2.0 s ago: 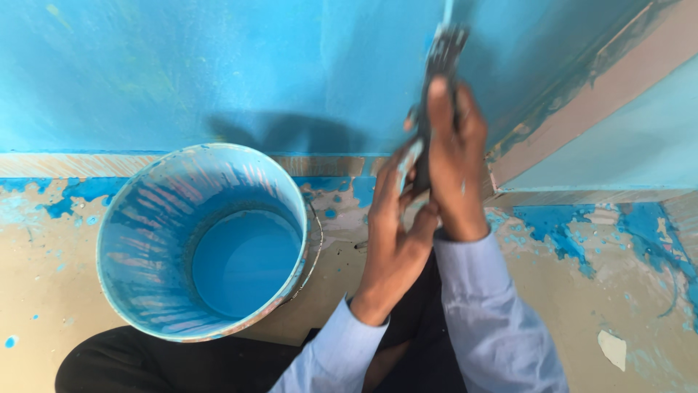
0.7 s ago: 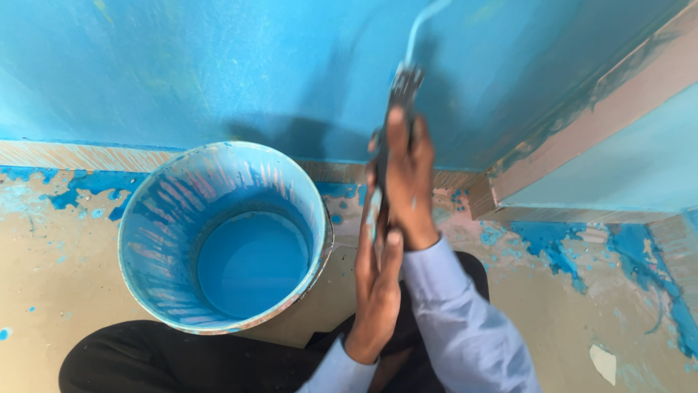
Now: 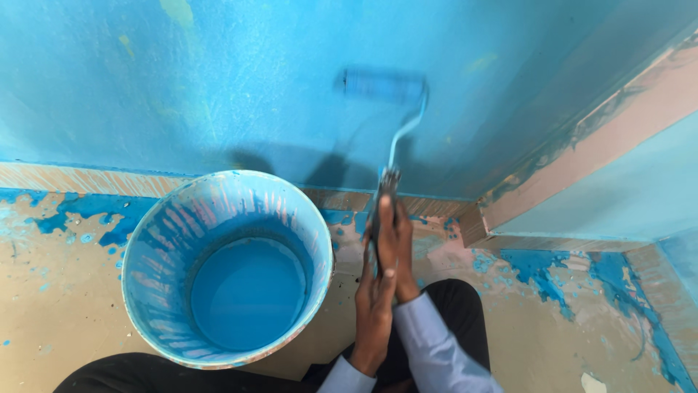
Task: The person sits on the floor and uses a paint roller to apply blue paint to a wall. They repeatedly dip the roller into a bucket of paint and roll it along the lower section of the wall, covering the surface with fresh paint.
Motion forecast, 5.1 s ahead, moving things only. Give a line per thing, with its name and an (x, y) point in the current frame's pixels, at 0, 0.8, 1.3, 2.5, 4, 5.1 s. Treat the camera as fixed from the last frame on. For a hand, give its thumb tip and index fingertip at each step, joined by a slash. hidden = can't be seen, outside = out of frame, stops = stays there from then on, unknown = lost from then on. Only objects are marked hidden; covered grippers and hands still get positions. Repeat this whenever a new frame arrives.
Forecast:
paint roller with black handle: (389, 178) outside (431, 155) (486, 100) (411, 237) (473, 205)
left hand: (390, 272)/(371, 241) (474, 168)/(442, 98) (425, 264)/(412, 237) (462, 234)/(439, 201) (410, 309)/(405, 299) (475, 302)/(460, 273)
right hand: (384, 199)/(372, 208) (470, 20)/outside (417, 193)/(440, 164) (462, 156)/(494, 133) (404, 265)/(419, 246) (462, 237)/(467, 220)

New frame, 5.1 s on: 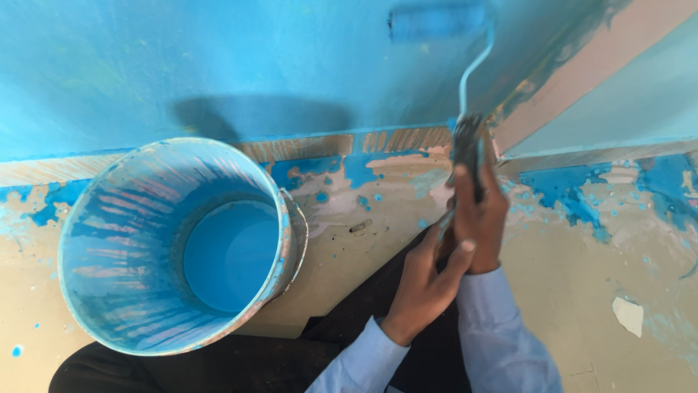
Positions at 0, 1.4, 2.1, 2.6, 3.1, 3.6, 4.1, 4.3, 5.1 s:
paint roller with black handle: (468, 127) outside (526, 84) outside (531, 1) (505, 33) (439, 152) (482, 43) (392, 120)
left hand: (469, 247)/(456, 212) (564, 180)/(538, 113) (520, 230)/(494, 173) outside (508, 184)/(484, 128) (476, 192)/(463, 152) (441, 242)/(432, 224) (469, 210)/(455, 165) (394, 213)/(362, 210)
right hand: (459, 168)/(466, 145) (568, 50)/(604, 3) (510, 126)/(539, 93) unknown

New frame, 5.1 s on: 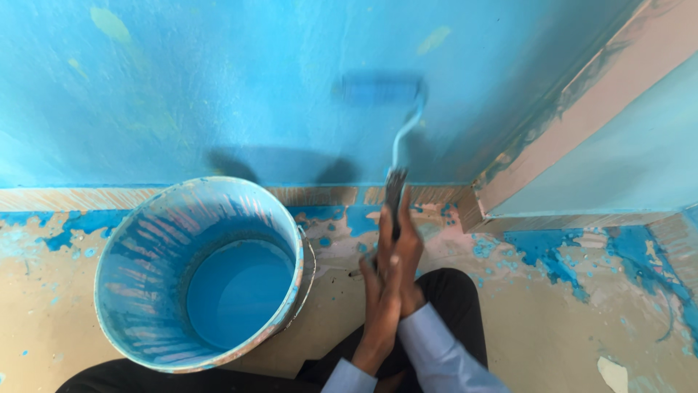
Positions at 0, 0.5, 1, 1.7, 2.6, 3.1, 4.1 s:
paint roller with black handle: (396, 179) (394, 176) (394, 37) (353, 235) (381, 195) (378, 234) (447, 190)
left hand: (395, 260)/(363, 259) (404, 267)/(373, 249) (396, 148)/(369, 117) (359, 302)/(339, 294) (384, 291)/(368, 271) (396, 307)/(373, 292) (462, 297)/(432, 269)
right hand: (386, 212)/(409, 185) (385, 209)/(408, 180) (378, 71)/(426, 10) (343, 254)/(363, 228) (373, 228)/(393, 205) (376, 257)/(391, 238) (440, 225)/(456, 205)

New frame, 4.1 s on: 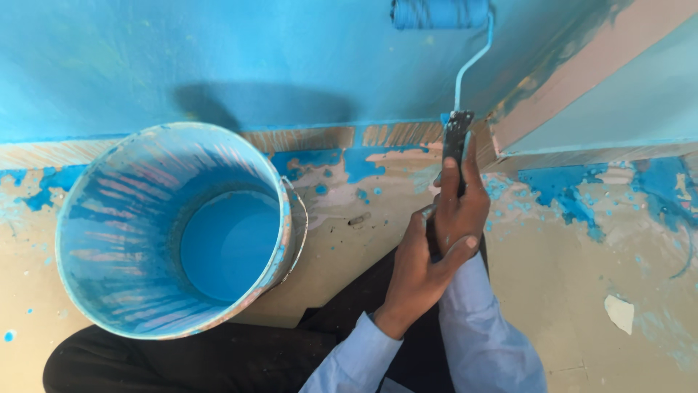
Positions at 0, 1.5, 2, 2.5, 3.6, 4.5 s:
paint roller with black handle: (458, 122) (536, 18) (453, 120) (502, 3) (421, 114) (446, 165)
left hand: (471, 245)/(439, 214) (526, 174)/(484, 118) (467, 205)/(433, 169) (491, 155)/(452, 109) (424, 211)/(396, 176) (468, 243)/(441, 214)
right hand: (449, 165)/(468, 140) (513, 75)/(547, 37) (444, 152)/(463, 128) (475, 72)/(512, 32) (407, 151)/(433, 122) (443, 191)/(458, 168)

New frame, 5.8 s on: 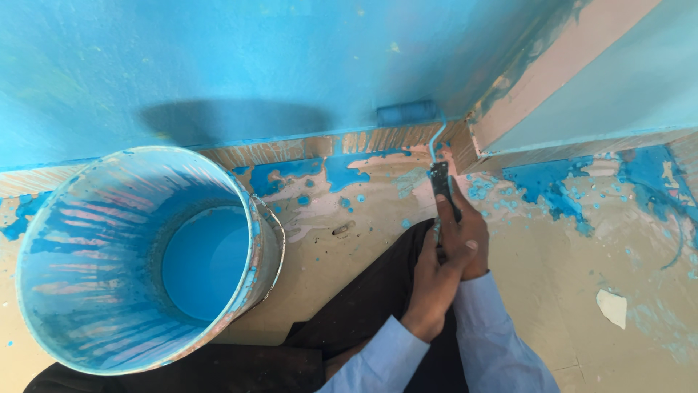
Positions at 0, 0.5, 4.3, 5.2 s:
paint roller with black handle: (438, 171) (429, 175) hidden (424, 64)
left hand: (472, 245)/(449, 224) (461, 245)/(438, 228) (394, 220)/(380, 211) (431, 198)/(402, 153)
right hand: (441, 196)/(452, 176) (429, 200)/(441, 180) (358, 181)/(370, 165) (404, 117)/(441, 76)

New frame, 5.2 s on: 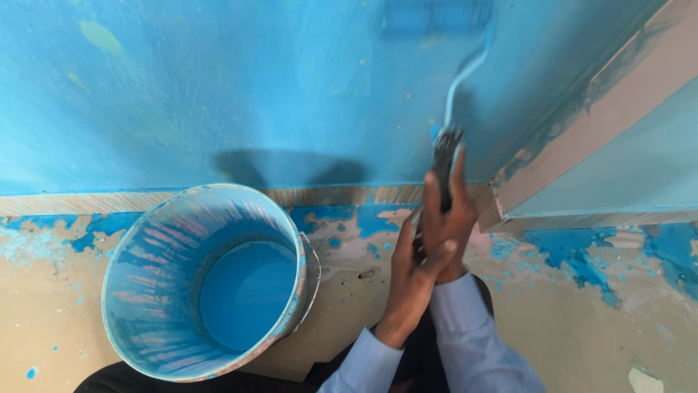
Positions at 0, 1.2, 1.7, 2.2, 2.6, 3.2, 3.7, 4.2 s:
paint roller with black handle: (448, 139) (389, 165) (377, 151) (361, 172) (355, 238) (364, 140) outside outside
left hand: (450, 248)/(425, 208) (395, 253)/(376, 221) (387, 256)/(371, 223) (365, 257)/(355, 233) (366, 291)/(343, 281) (382, 241)/(355, 215) (388, 126)/(351, 91) outside
right hand: (430, 178)/(461, 148) (375, 197)/(403, 164) (360, 190)/(390, 155) (347, 202)/(372, 171) (344, 257)/(363, 228) (350, 179)/(380, 141) (344, 32)/outside outside

